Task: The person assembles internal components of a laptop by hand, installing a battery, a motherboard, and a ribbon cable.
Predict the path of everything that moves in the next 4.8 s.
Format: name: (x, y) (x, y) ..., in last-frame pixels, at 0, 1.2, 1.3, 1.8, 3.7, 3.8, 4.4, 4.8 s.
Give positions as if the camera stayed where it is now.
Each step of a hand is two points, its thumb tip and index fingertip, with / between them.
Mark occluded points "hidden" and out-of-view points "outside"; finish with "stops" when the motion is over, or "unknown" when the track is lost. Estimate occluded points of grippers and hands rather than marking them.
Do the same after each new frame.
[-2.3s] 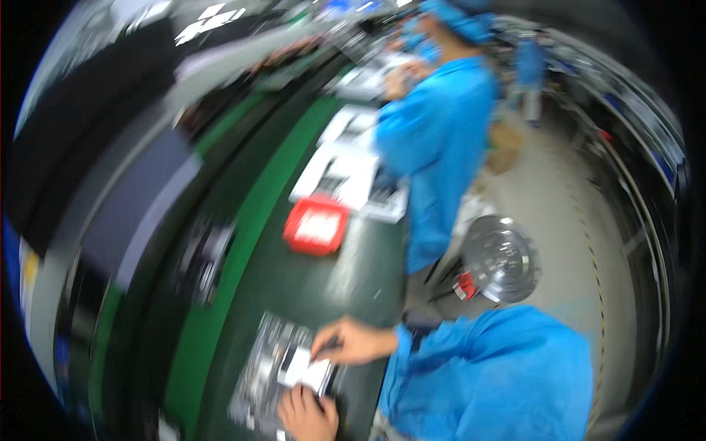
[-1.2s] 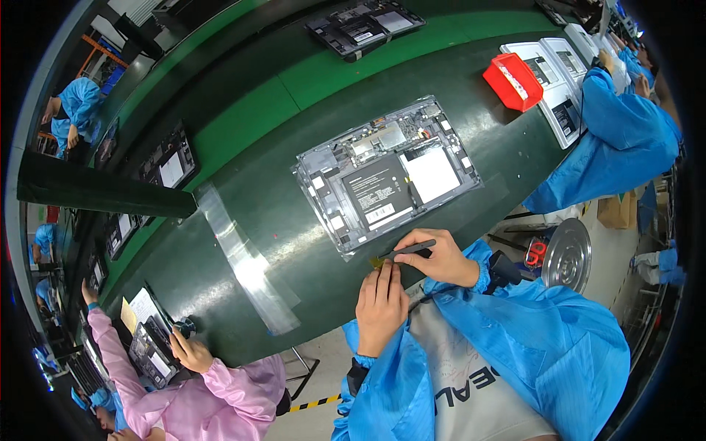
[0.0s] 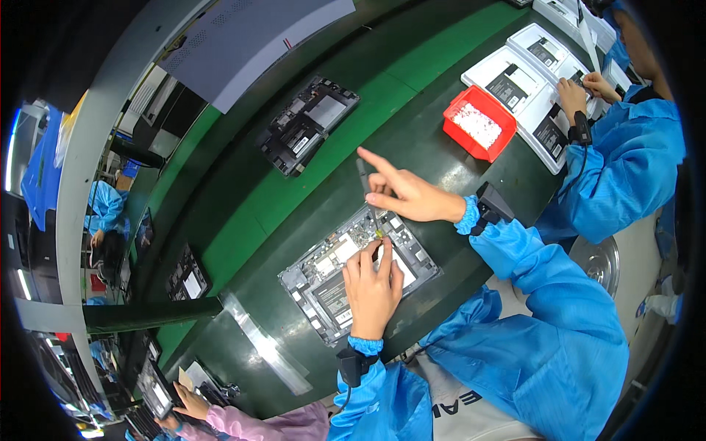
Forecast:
open laptop chassis with battery: (359, 273) (359, 252) (360, 245) (386, 53) (354, 92) stops
black tweezers: (367, 190) (442, 230) (446, 220) hidden hidden hidden hidden (395, 249)
left hand: (393, 265)/(389, 242) (322, 322)/(297, 300) (320, 322)/(298, 298) (307, 319)/(295, 306) (315, 322)/(305, 304) (317, 321)/(305, 305) (370, 289)/(364, 274) (378, 288)/(367, 272)
right hand: (370, 200)/(361, 147) (419, 239)/(414, 210) (420, 231)/(412, 205) (411, 70)/(423, 68) (419, 224)/(415, 203) (422, 218)/(417, 197) (424, 275)/(425, 264) (404, 255)/(399, 242)

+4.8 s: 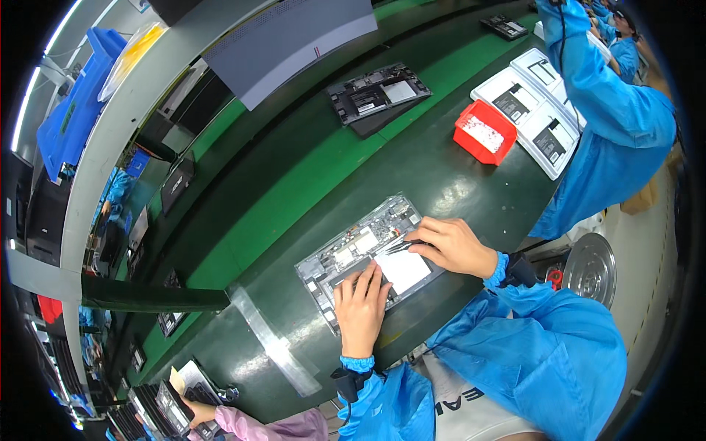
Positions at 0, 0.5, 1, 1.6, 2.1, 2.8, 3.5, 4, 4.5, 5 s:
black tweezers: (406, 245) (380, 260) (389, 246) (385, 249) (387, 248) (401, 233) (389, 233) (390, 229) (389, 231) (385, 234)
right hand: (414, 251)/(411, 238) (389, 264)/(379, 252) (398, 251)/(392, 241) (398, 251)/(393, 243) (396, 251)/(392, 244) (397, 239)/(402, 231) (388, 240)/(392, 232) stops

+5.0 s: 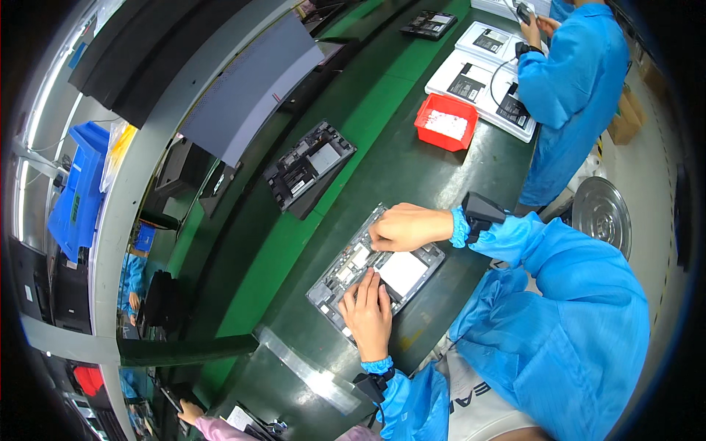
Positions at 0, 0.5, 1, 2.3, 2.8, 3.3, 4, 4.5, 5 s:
black tweezers: (377, 245) (369, 245) (393, 268) (427, 320) (446, 281) (413, 255) (443, 293) (428, 319) (425, 332)
left hand: (382, 288)/(375, 275) (382, 287)/(376, 274) (379, 294)/(378, 273) (430, 346)/(421, 334) (418, 343)/(412, 328) (403, 313)/(394, 289) (439, 334)/(432, 313) (444, 347)/(426, 331) (445, 348)/(427, 335)
right hand: (380, 253)/(382, 240) (374, 261)/(364, 241) (396, 262)/(376, 261) (422, 330)/(417, 321) (435, 299)/(430, 289) (413, 268)/(406, 258) (435, 306)/(429, 296) (424, 329)/(420, 322) (421, 337)/(413, 332)

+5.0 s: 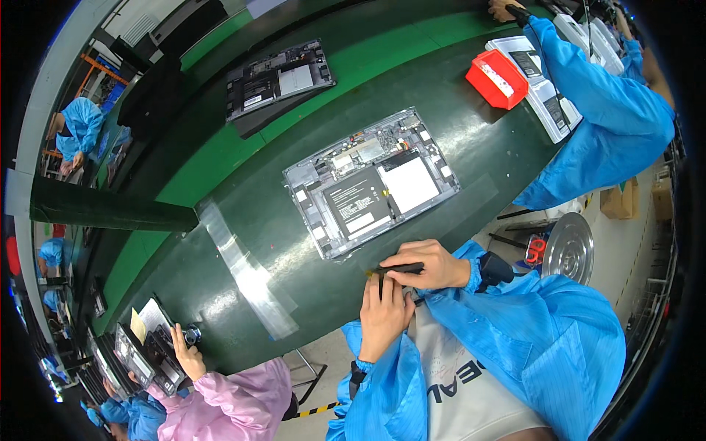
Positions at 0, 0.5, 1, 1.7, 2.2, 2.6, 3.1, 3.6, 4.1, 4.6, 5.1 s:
open laptop chassis with battery: (372, 183) (372, 183) (372, 183) (372, 183) (411, 144) (396, 139) (373, 53) stops
black tweezers: (399, 268) (468, 136) (391, 106) (440, 93) (426, 166) (456, 118) (425, 49) (451, 227) (429, 258) (431, 272) (433, 275)
left hand: (406, 296)/(393, 275) (393, 264)/(395, 238) (404, 182)/(407, 159) (410, 182)/(407, 148) (410, 84)/(398, 54) (373, 153)/(338, 122) (341, 259)/(321, 240) (386, 290)/(393, 278) (387, 284)/(391, 268) (388, 271)/(390, 260) (389, 268)/(387, 259)
right hand: (392, 273)/(387, 263) (459, 151)/(457, 112) (394, 112)/(390, 68) (431, 96)/(430, 89) (414, 173)/(414, 157) (435, 129)/(428, 119) (420, 46)/(421, 44) (444, 233)/(437, 229) (419, 267)/(416, 257) (421, 276)/(418, 268) (423, 279)/(420, 270)

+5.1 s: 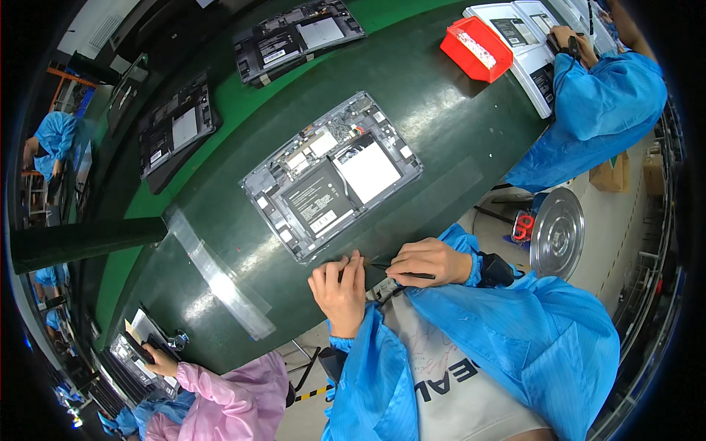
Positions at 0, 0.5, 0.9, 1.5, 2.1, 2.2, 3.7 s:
black tweezers: (406, 272) (416, 143) (392, 162) (386, 173) (385, 173) (385, 172) (408, 236)
left hand: (359, 263)/(356, 254) (353, 240)/(352, 222) (352, 225)/(348, 200) (352, 220)/(350, 199) (354, 215)/(352, 196) (355, 214)/(352, 196) (365, 269)/(366, 247)
right hand: (396, 277)/(392, 269) (403, 158)/(401, 145) (381, 176)/(379, 158) (376, 188)/(373, 173) (377, 186)/(374, 173) (377, 186)/(374, 173) (395, 247)/(393, 236)

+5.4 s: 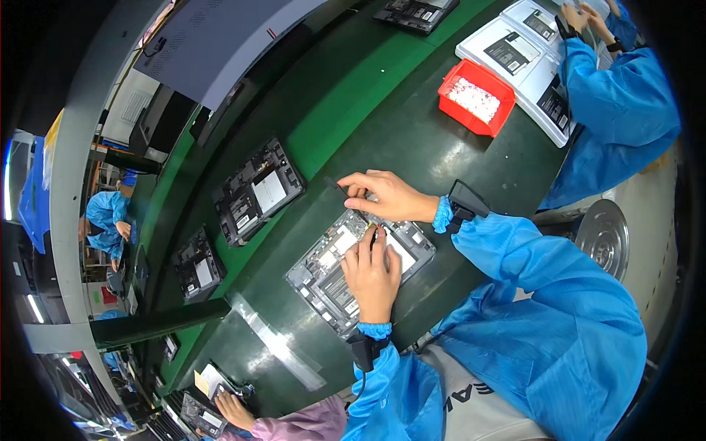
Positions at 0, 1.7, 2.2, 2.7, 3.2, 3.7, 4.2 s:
open laptop chassis with battery: (417, 11) (431, 16) (419, 6) (392, 134) (377, 214) stops
black tweezers: (349, 200) hidden hidden (460, 160) (441, 171) (423, 181) (408, 190)
left hand: (387, 250)/(383, 231) (418, 288)/(419, 273) (422, 284)/(424, 268) (429, 284)/(430, 266) (382, 275)/(352, 267) (366, 270)/(339, 260) (400, 230)/(392, 215)
right hand: (348, 207)/(340, 185) (419, 34)/(426, 31) (417, 14)/(423, 17) (425, 166)/(441, 150) (436, 214)/(438, 211) (439, 163)/(441, 167) (425, 189)/(417, 181)

